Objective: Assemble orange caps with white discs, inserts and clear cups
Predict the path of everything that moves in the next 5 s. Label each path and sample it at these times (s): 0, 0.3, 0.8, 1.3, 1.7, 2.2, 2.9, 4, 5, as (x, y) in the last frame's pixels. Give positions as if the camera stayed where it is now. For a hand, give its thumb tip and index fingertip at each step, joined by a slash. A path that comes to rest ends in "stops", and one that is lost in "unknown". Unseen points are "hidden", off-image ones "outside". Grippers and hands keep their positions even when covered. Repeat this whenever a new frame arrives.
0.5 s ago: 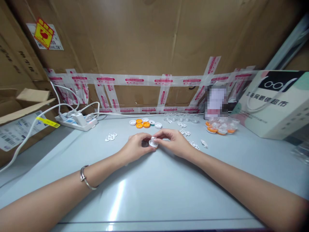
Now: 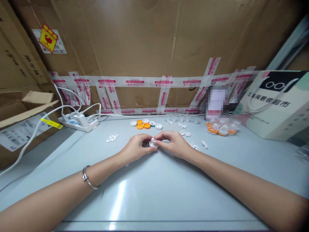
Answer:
orange cap with white inner plate: (154, 144) (153, 145) (153, 145) (154, 146) (154, 146) (154, 146) (154, 145) (150, 132) (155, 135)
white plastic insert: (154, 140) (154, 140) (154, 141) (155, 141) (155, 142) (155, 142) (155, 141) (148, 129) (154, 129)
clear plastic cup: hidden hidden hidden (154, 132) (154, 140) (154, 141) (154, 141) (148, 127) (153, 127)
left hand: (157, 148)/(156, 143) (157, 147)/(156, 143) (156, 148)/(155, 143) (157, 150)/(156, 143) (157, 150)/(156, 143) (157, 150)/(157, 144) (156, 149)/(155, 145) (154, 135)/(154, 132) (157, 136)/(161, 133)
right hand: (154, 142)/(153, 141) (154, 141)/(153, 135) (164, 117)/(165, 114) (157, 134)/(155, 127) (157, 143)/(154, 139) (156, 144)/(151, 142) (154, 144)/(157, 141) (162, 130)/(158, 129) (160, 134)/(153, 135)

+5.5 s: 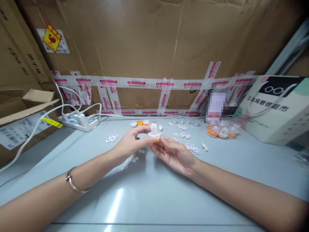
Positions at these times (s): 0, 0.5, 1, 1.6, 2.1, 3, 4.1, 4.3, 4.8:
orange cap with white inner plate: (155, 137) (168, 129) (202, 125) (203, 130) stops
white plastic insert: (154, 130) (168, 125) hidden hidden hidden hidden hidden hidden hidden
clear plastic cup: (154, 129) (169, 123) (201, 120) (204, 125) (204, 125) stops
left hand: (155, 138)/(157, 131) (155, 142)/(155, 131) (148, 129)/(151, 124) (147, 130)/(151, 126) (144, 128)/(149, 124) (103, 135)/(102, 135) (161, 159)/(163, 162) (163, 158)/(166, 159) (135, 129)/(139, 126)
right hand: (159, 137)/(155, 136) (165, 130)/(165, 126) (198, 125)/(202, 122) (201, 129)/(202, 125) (194, 118)/(193, 116) (168, 157)/(173, 155) (172, 142)/(176, 143) stops

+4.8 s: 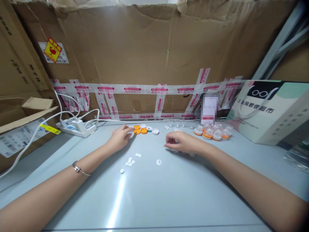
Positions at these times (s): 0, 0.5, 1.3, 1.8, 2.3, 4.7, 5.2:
orange cap: (137, 131) (136, 137) (157, 158) (150, 149) stops
left hand: (131, 134)/(136, 130) (135, 138)/(136, 138) (159, 163)/(160, 157) (151, 150)/(151, 138) (150, 150)/(150, 139) unknown
right hand: (166, 146)/(170, 147) (166, 145)/(170, 147) (164, 145)/(167, 147) (157, 147)/(155, 143) (150, 153)/(149, 148) unknown

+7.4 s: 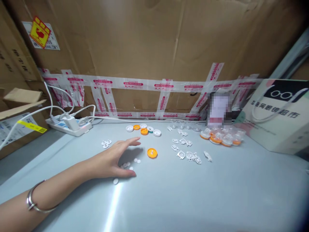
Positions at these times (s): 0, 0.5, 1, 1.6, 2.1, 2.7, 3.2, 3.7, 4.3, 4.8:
small white gear: hidden hidden (97, 139) (121, 146) (133, 147) (151, 154) (151, 155) (150, 156) hidden hidden
left hand: (133, 175)/(140, 139) (97, 128)/(96, 135) (99, 140)/(96, 142) (119, 146)/(120, 147) (130, 149)/(133, 150) (151, 154)/(152, 155) (150, 155)/(151, 157) (142, 160)/(152, 158) stops

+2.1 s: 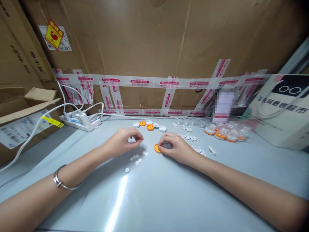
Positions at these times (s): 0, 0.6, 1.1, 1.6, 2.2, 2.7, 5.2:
small white gear: (142, 140) (159, 147) (159, 148) (158, 149) hidden hidden hidden
left hand: (140, 142)/(143, 143) (159, 147)/(159, 148) (158, 148)/(159, 149) (151, 152)/(160, 150) stops
right hand: (159, 148)/(159, 149) (159, 154)/(159, 149) (160, 153)/(158, 149) (163, 153)/(160, 150) (162, 152)/(159, 150) (161, 152)/(159, 150) (161, 156)/(156, 146)

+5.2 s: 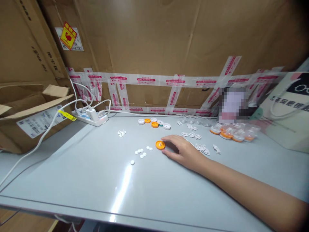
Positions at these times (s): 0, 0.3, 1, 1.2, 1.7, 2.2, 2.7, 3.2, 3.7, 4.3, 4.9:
small white disc: (133, 162) (136, 157) (142, 145) (144, 142) (152, 146) (155, 144) (159, 144) stops

